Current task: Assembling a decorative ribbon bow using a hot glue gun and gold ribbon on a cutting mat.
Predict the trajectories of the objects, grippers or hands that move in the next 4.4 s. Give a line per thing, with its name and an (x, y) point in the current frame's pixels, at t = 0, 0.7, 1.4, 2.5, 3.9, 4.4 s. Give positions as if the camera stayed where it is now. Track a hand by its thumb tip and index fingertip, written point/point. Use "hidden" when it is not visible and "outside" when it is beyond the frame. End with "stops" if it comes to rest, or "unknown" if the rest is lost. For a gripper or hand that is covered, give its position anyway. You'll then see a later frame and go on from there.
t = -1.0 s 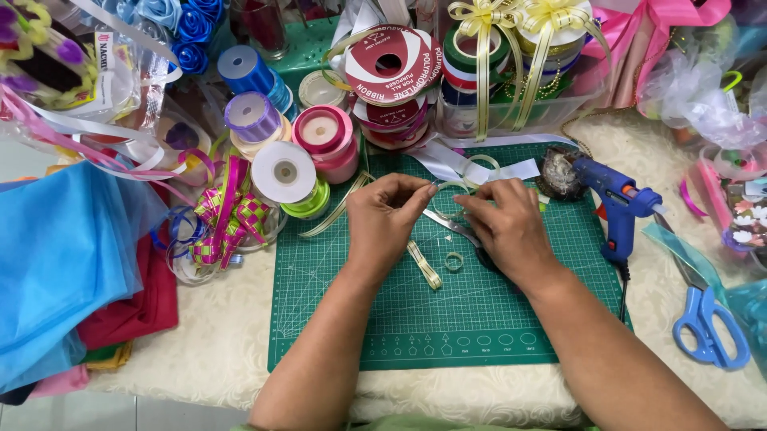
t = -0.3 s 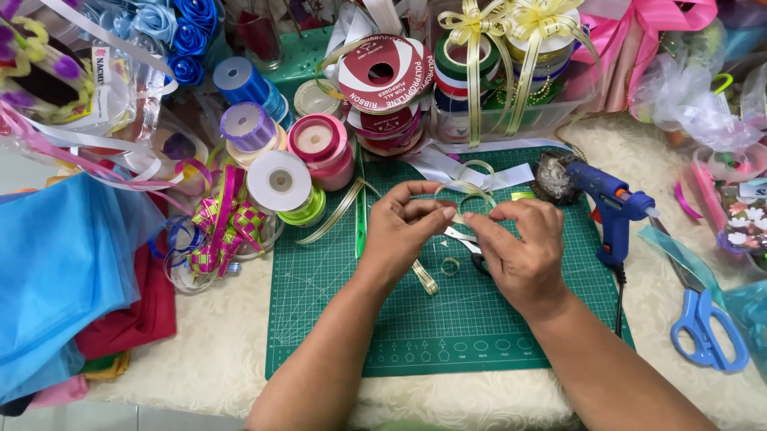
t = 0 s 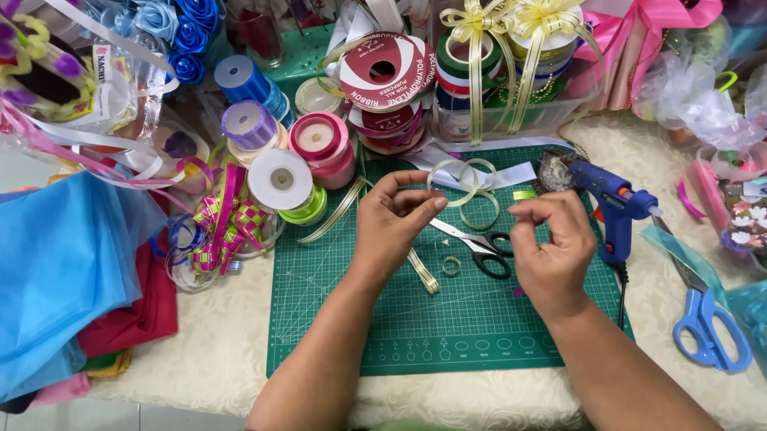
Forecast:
large gold ribbon loop: (453, 183) (480, 208) (469, 190) (435, 213) (438, 197) (438, 197)
small gold ribbon ring: (451, 265) (451, 265) (451, 265) (451, 265) (433, 225) (416, 222)
left hand: (447, 203)/(429, 174) (463, 222)/(454, 183) (449, 207)/(439, 185) (416, 205)/(413, 183) (374, 243)/(361, 234) (402, 247)/(404, 240)
right hand: (528, 212)/(513, 210) (490, 213)/(496, 190) (603, 243)/(621, 221) (663, 237)/(709, 254) (457, 274)/(437, 253) (483, 281)/(479, 270)

